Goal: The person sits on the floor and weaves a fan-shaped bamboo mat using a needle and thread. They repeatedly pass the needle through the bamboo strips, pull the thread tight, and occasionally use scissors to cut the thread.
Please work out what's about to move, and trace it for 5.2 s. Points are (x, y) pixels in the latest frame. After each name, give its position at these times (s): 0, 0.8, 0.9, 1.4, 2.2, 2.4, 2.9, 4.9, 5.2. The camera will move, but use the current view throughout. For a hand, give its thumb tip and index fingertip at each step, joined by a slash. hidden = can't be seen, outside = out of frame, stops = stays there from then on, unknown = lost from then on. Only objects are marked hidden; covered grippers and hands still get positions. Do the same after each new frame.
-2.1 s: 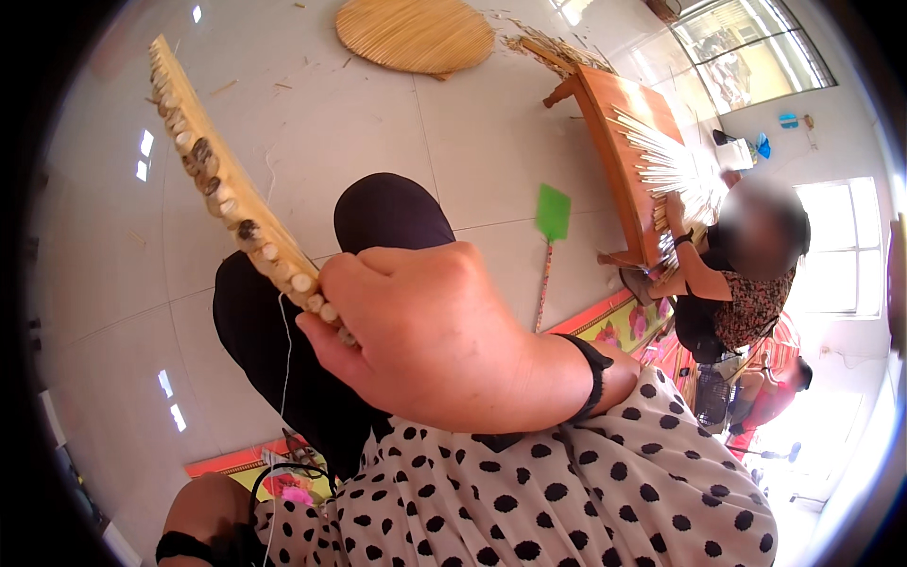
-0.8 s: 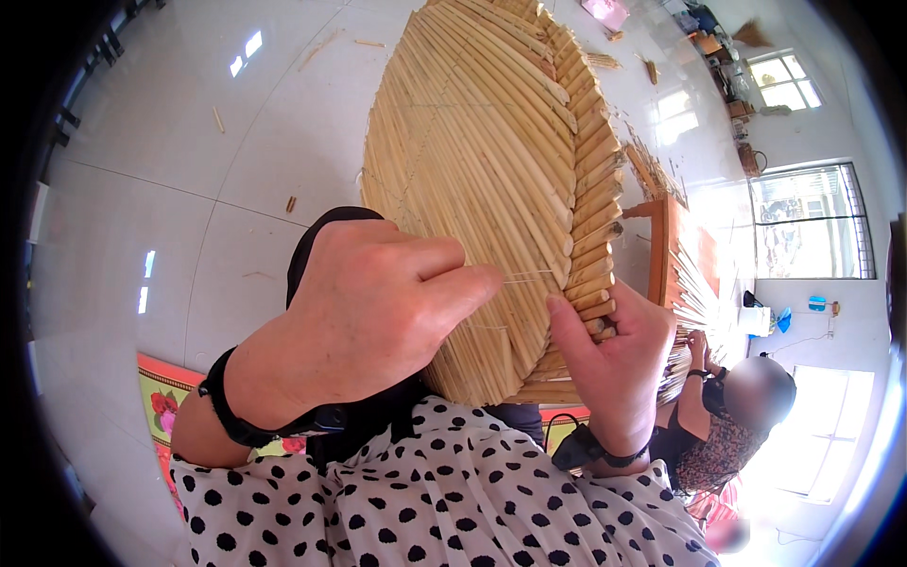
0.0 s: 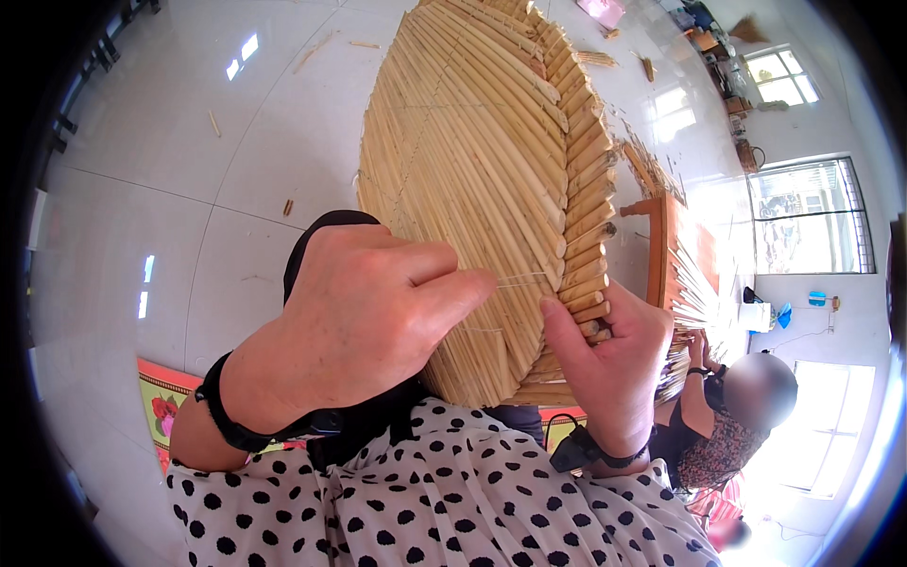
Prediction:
round woven bamboo mat: (482, 191) (472, 185) (470, 185) (373, 198) (317, 233) (320, 234) (325, 234) (432, 203) (432, 203)
needle with white thread: (517, 279) (508, 278) (504, 279) (353, 321) hidden hidden hidden (383, 302) (383, 302)
left hand: (442, 303)/(471, 285) (428, 296)/(450, 281) (425, 294)/(448, 279) (323, 334)/(350, 319) (238, 364)/(257, 352) (241, 356)/(259, 353) (265, 347)/(290, 330) (270, 400)/(264, 392) (289, 414)/(267, 404)
right hand: (542, 303)/(571, 316) (526, 305)/(563, 317) (523, 307)/(561, 318) (478, 413)/(473, 336) (439, 426)/(392, 349) (446, 426)/(393, 350) (451, 453)/(390, 352) (618, 213)/(636, 150) (618, 281)/(625, 241)

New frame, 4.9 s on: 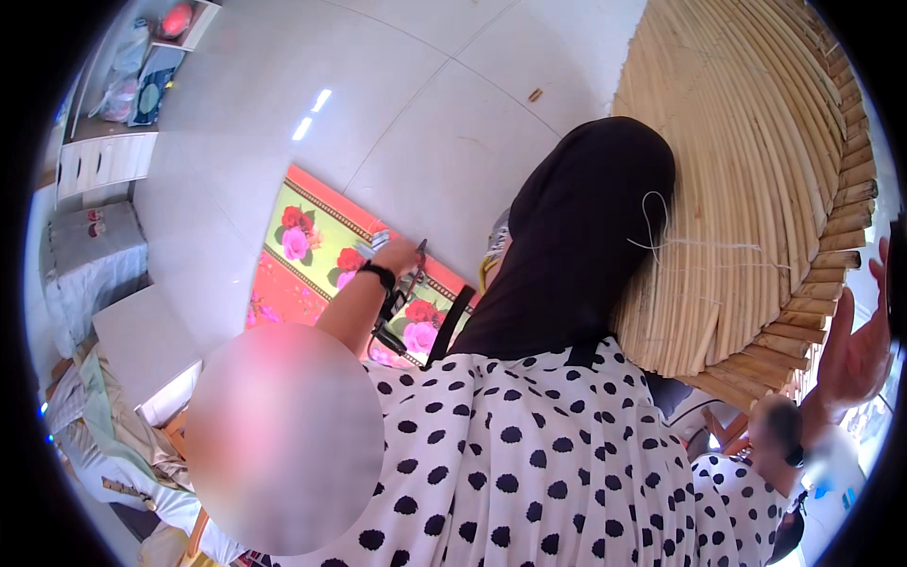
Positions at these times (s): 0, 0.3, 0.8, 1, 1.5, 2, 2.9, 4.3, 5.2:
dark metal pliers: (418, 262) (426, 258) (428, 190) (465, 141) (707, 271) (682, 260) (737, 280) (663, 255) (701, 279)
left hand: (422, 258)/(419, 248) (431, 279)/(415, 260) (429, 200)/(424, 184) (463, 171)/(482, 175) (679, 330)/(659, 318) (653, 312)/(639, 298) (705, 334)/(688, 318) (623, 301)/(600, 302) (673, 328)/(660, 321)
right hand: (853, 292)/(884, 258) (845, 343)/(865, 318) (802, 331)/(822, 317) (788, 307)/(804, 307) (788, 285)/(789, 319) (790, 289)/(789, 327) (790, 277)/(791, 318) (739, 263)/(751, 305) (760, 276)/(763, 315)

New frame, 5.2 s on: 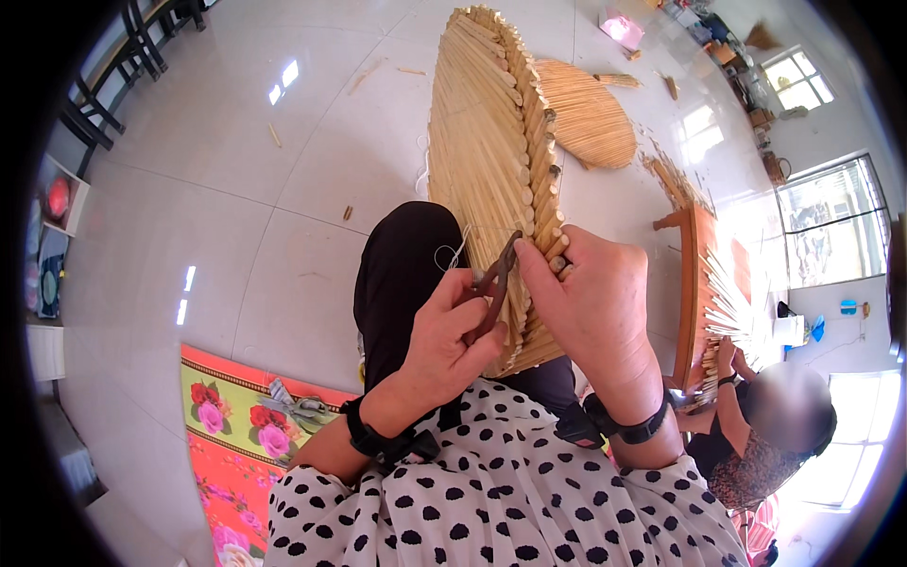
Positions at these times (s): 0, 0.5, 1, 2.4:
round woven bamboo mat: (493, 184) (495, 183) (488, 186) (496, 229)
dark metal pliers: (495, 281) (495, 279) (485, 283) (293, 351)
needle with white thread: (455, 255) (456, 254) (460, 251) (443, 336)
left hand: (495, 330)/(482, 332) (494, 330)/(477, 334) (477, 334)/(455, 342) (300, 363)/(294, 365)
right hand: (522, 244)/(553, 268) (524, 246)/(556, 269) (520, 243)/(553, 269) (557, 330)/(551, 318)

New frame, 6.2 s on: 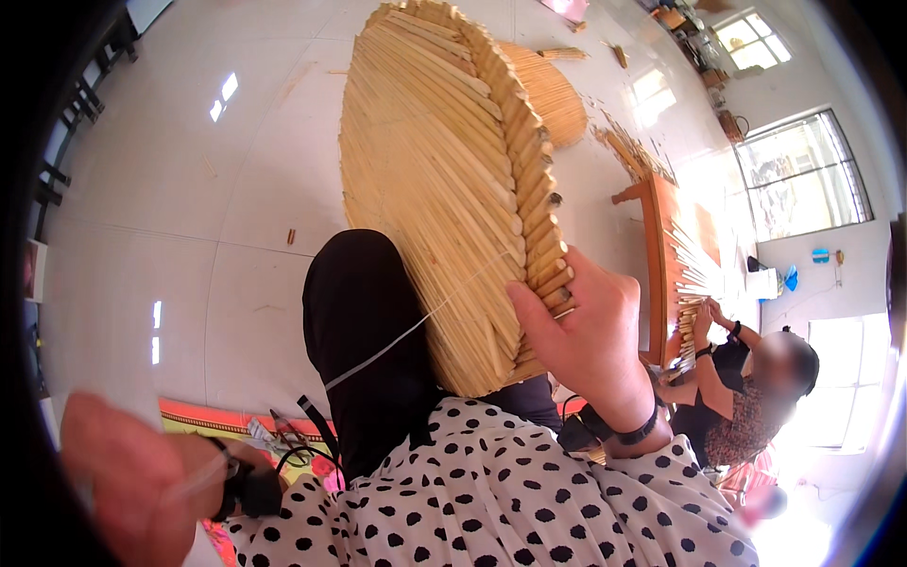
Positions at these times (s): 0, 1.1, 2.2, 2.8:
needle with white thread: (404, 335) (361, 300) (498, 260) (501, 263)
left hand: (120, 514)/(122, 510) (492, 276)/(477, 268) (439, 284)/(458, 259) (443, 281)/(460, 267)

